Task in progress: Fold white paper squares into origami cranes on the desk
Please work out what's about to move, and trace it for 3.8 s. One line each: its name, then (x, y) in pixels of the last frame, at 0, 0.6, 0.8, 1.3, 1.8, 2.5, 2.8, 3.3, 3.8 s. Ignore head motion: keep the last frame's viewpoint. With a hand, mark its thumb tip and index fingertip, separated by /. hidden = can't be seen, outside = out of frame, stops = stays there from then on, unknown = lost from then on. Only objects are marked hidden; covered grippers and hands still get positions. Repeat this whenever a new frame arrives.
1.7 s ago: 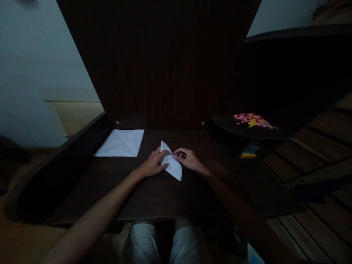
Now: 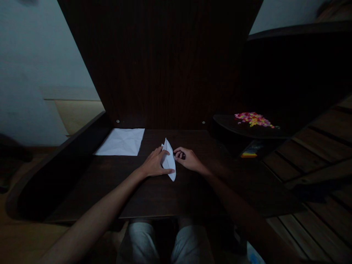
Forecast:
partly folded white origami paper: (169, 160) (168, 159) (168, 160) (167, 161) (167, 164) (168, 168) (167, 165) (166, 153) (168, 156)
left hand: (173, 172)/(170, 156) (170, 168)/(170, 147) (169, 168)/(170, 147) (170, 165)/(170, 152) (170, 171)/(172, 154) (171, 173)/(177, 158) (169, 167)/(175, 154) (156, 157)/(166, 154) (161, 160)/(173, 154)

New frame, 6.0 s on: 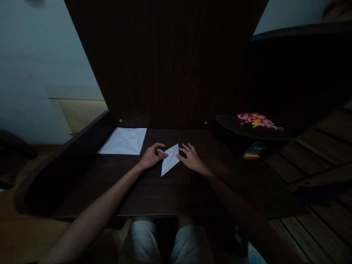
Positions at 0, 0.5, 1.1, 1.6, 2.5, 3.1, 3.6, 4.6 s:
partly folded white origami paper: (171, 158) (171, 153) (173, 156) (171, 153) (172, 156) (173, 160) (172, 160) (176, 154)
left hand: (168, 155)/(165, 147) (168, 151)/(166, 145) (171, 155)/(170, 153) (169, 151)/(168, 152) (170, 154)/(164, 144) (173, 157)/(167, 147) stops

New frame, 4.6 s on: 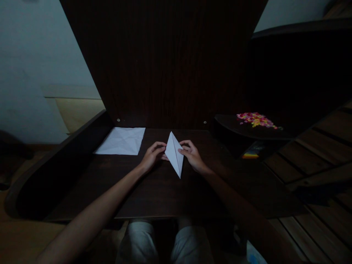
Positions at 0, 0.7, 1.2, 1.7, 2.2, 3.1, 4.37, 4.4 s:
left hand: (167, 149)/(166, 146) (169, 152)/(169, 146) (170, 154)/(169, 147) (173, 157)/(168, 145) (172, 156)/(169, 152) (170, 154)/(170, 151) (173, 159)/(170, 155) (173, 159)/(169, 155)
right hand: (178, 150)/(181, 145) (175, 153)/(181, 148) (175, 154)/(180, 148) (174, 155)/(179, 150) (174, 153)/(176, 150) (177, 150)/(177, 148) (172, 156)/(176, 156) (172, 155)/(176, 157)

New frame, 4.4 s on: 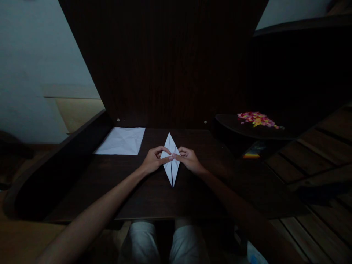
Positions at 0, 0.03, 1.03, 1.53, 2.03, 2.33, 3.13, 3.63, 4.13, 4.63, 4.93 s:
partly folded white origami paper: (171, 159) (171, 159) (168, 155) (169, 158) (171, 157) (172, 157) (173, 156) (173, 158) (173, 159) (177, 165) (173, 160)
left hand: (174, 159)/(170, 155) (174, 159)/(170, 155) (170, 153)/(163, 151) (171, 157)/(163, 152) (172, 156)/(168, 156) (172, 156)/(170, 155) (170, 150)/(173, 155) (172, 153)/(175, 156) (174, 156)/(177, 155) (177, 164)/(179, 163) (175, 160)/(175, 157)
right hand: (173, 156)/(176, 157) (173, 156)/(176, 157) (171, 158)/(174, 163) (173, 157)/(173, 157) (172, 157)/(172, 156) (173, 155)/(174, 156) (173, 155)/(179, 156) (173, 155)/(180, 157) (175, 152)/(182, 149) (173, 154)/(183, 148) (177, 149)/(182, 144)

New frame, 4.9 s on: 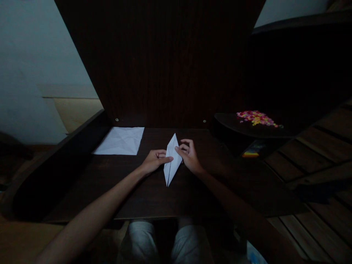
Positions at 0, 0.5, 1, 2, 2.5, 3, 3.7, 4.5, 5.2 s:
partly folded white origami paper: (172, 159) (168, 152) (170, 154) (168, 154) (168, 157) (171, 158) (171, 161) (167, 155) (171, 158)
left hand: (174, 160)/(174, 156) (169, 153)/(167, 150) (172, 155)/(169, 152) (171, 154)/(169, 152) (171, 157)/(169, 152) (173, 158)/(173, 153) (175, 162)/(176, 158) (170, 153)/(169, 152) (172, 154)/(174, 156)
right hand: (176, 148)/(181, 144) (177, 150)/(176, 150) (173, 153)/(177, 151) (175, 152)/(176, 151) (174, 154)/(176, 149) (172, 153)/(178, 155) (175, 149)/(178, 157) (170, 155)/(176, 165) (174, 150)/(177, 157)

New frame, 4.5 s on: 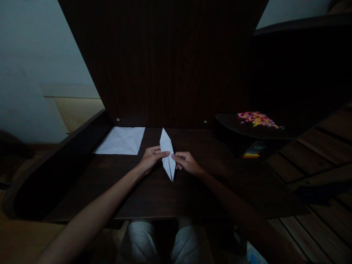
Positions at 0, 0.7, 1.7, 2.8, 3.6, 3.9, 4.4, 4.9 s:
left hand: (171, 154)/(170, 152) (173, 154)/(175, 156) (172, 153)/(166, 151) (173, 155)/(167, 159) stops
right hand: (171, 156)/(176, 165) (175, 150)/(178, 157) (173, 153)/(178, 149) (172, 156)/(179, 156) (173, 155)/(178, 157) stops

